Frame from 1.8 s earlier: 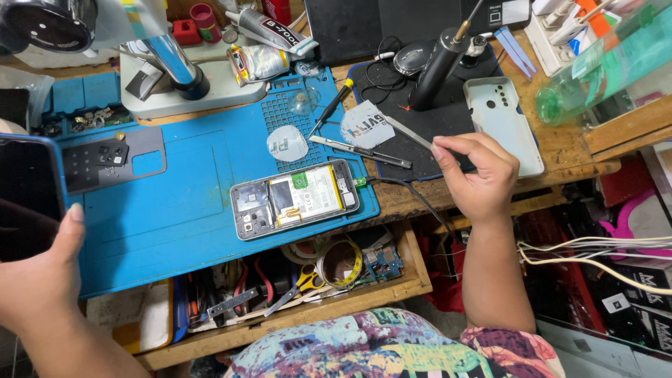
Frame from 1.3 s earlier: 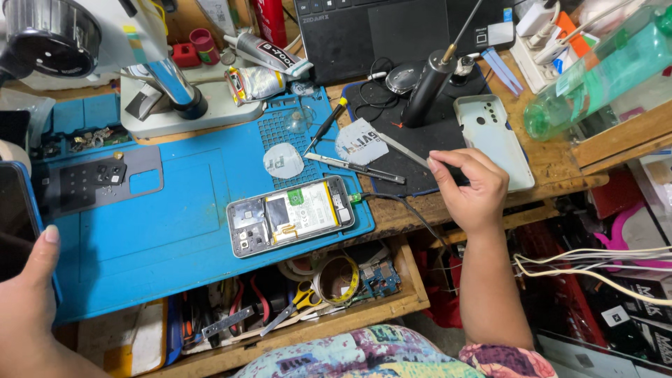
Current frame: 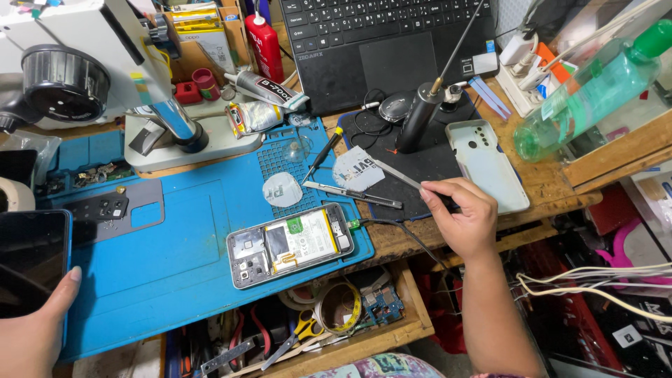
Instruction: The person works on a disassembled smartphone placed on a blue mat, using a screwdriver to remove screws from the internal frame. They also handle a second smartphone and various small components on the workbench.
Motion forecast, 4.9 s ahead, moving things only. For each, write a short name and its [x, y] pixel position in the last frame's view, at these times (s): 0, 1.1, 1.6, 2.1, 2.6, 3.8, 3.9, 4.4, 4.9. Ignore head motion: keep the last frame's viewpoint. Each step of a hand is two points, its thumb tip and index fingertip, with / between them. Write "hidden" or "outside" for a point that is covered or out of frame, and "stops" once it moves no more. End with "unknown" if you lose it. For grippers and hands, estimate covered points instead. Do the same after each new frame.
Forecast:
black smartphone with blue edge: [29, 268] [31, 265] [51, 259] [71, 254] [83, 251] [34, 288] [11, 291] [6, 290] [4, 278]
thin metal tweezers: [412, 183] [412, 182] [411, 185] [401, 178] hidden [356, 200] stops
black screwdriver with yellow cap: [323, 154] [323, 154] [323, 154] [323, 154] [323, 154] [237, 161] [234, 160] [226, 156] [261, 151]
gray phone-shaped plate: [109, 211] [109, 211] [109, 211] [109, 211] [109, 211] [109, 211] [109, 211] [103, 216] [133, 215]
left hand: [72, 274]/[63, 310] [74, 275]/[63, 308] [92, 282]/[3, 264] [103, 280]/[22, 264] [110, 282]/[38, 257] [67, 317]/outside [52, 315]/outside [53, 302]/outside [58, 290]/outside
right hand: [425, 191]/[427, 183] [423, 189]/[426, 183] [423, 190]/[425, 184] [387, 220]/[374, 211] [381, 159]/[376, 152] [228, 170]/[234, 164] [213, 197]/[202, 188] [190, 216]/[150, 223] [230, 210]/[196, 217]

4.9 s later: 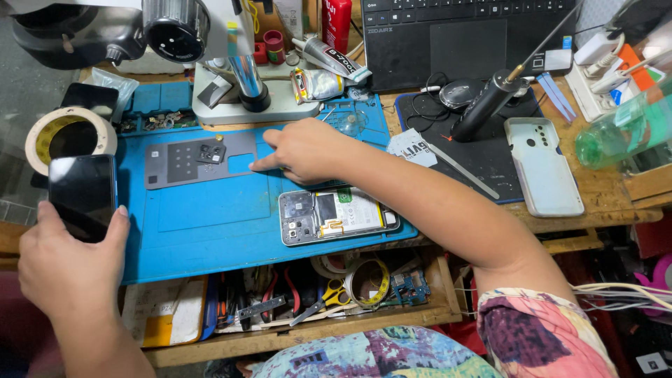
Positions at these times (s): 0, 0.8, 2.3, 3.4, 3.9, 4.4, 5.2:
black smartphone with blue edge: [83, 200] [102, 223] [113, 205] stops
black screwdriver with yellow cap: [327, 117] [344, 115] [368, 146] [398, 141] [461, 128] [447, 143] [398, 107]
gray phone-shaped plate: [201, 160] [223, 157] [272, 165] stops
small square camera lens cover: [211, 153] [211, 153] [273, 158] [274, 151] [248, 127] [275, 115] [283, 100]
left hand: [124, 219]/[43, 212] [136, 246]/[62, 236] [256, 172]/[263, 145] [263, 150]/[261, 138] [237, 125]/[234, 116] [259, 134]/[268, 131] [246, 147]/[264, 131]
right hand: [287, 170]/[254, 172] [293, 166]/[271, 164] [361, 148]/[342, 131] [377, 138]/[365, 126] [428, 117]/[422, 101] [414, 131]/[408, 118] [405, 101]/[383, 107]

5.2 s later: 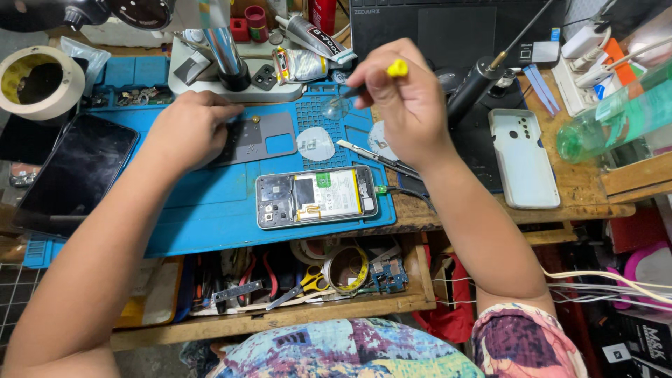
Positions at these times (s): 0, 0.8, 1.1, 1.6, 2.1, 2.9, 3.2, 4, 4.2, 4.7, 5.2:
black screwdriver with yellow cap: [370, 84] [273, 101] [277, 104] [285, 97] [289, 97] [274, 110] [277, 105] [276, 108] [278, 107] [290, 141] [287, 153]
left hand: [220, 126]/[240, 109] [220, 138]/[250, 128] [241, 138]/[257, 125] [265, 139]/[261, 117] [263, 132]/[259, 120] [258, 132]/[253, 121] [257, 134]/[252, 123] [259, 135]/[252, 128] [260, 134]/[249, 130] [273, 179]/[275, 167] [272, 186]/[281, 173]
right hand: [376, 76]/[356, 85] [266, 111]/[266, 105] [271, 112]/[270, 107] [273, 95]/[272, 88] [278, 93]/[276, 84] [263, 114]/[264, 108] [269, 108]/[271, 100] [267, 109]/[268, 99] [272, 111]/[274, 103] [289, 149]/[288, 126] [286, 162]/[282, 143]

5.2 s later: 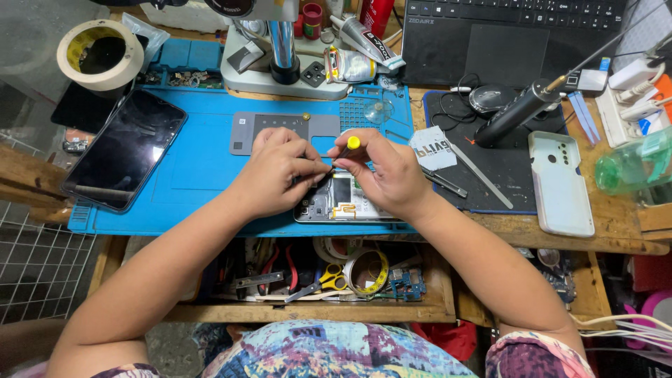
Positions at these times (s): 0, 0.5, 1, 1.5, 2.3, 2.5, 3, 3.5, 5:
black screwdriver with yellow cap: [344, 152] [339, 156] [335, 155] [334, 155] [330, 155] [327, 162] [321, 157] [321, 163] [326, 149]
left hand: [317, 182]/[328, 171] [315, 181]/[327, 172] [315, 181]/[327, 171] [315, 183]/[324, 174] [283, 175]/[290, 160] [289, 190]/[293, 165] [304, 231]/[309, 157] [301, 230]/[309, 159] [305, 231]/[307, 165]
right hand: [341, 161]/[341, 142] [336, 167]/[337, 154] [345, 161]/[327, 143] [339, 167]/[319, 138] [321, 169]/[315, 137] [328, 169]/[307, 144] [318, 167]/[305, 143] [317, 169]/[299, 144] [328, 153]/[308, 125]

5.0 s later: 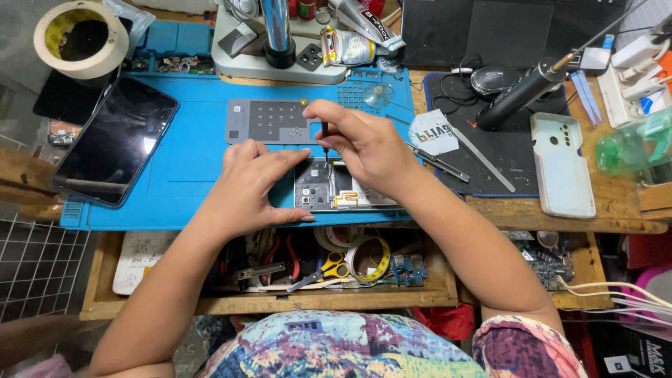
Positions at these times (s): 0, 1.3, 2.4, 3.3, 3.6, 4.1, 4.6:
black screwdriver with yellow cap: [326, 136] [435, 136] [323, 110] [434, 152] stops
slim silver utility knife: [433, 160] [436, 136] [426, 128] stops
left hand: [305, 221]/[305, 153] [282, 219]/[285, 152] [280, 222]/[285, 164] stops
right hand: [327, 140]/[307, 112] [451, 153]/[452, 139] [306, 109]/[312, 101] [431, 146]/[442, 134] [433, 150]/[444, 139] [434, 159]/[445, 150] [436, 160]/[447, 149]

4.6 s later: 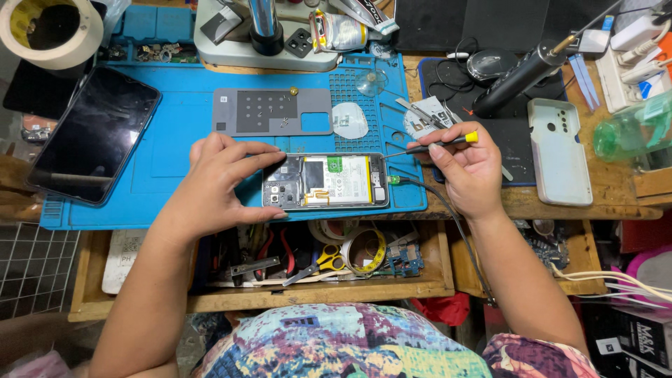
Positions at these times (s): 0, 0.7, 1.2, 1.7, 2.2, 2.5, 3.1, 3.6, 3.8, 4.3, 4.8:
black screwdriver with yellow cap: [434, 146] [401, 136] [401, 132] [400, 132] [400, 131] [405, 129] [391, 131] [395, 131] [394, 93] [322, 66] [317, 69]
right hand: [434, 150]/[446, 138] [386, 145]/[398, 117] [384, 146]/[397, 116] [380, 150]/[395, 107] [389, 145]/[392, 111] [376, 145]/[392, 104] [392, 143]/[390, 111] [389, 144]/[391, 103] [380, 108]/[402, 66] [313, 72]/[326, 41] [313, 77]/[324, 50]

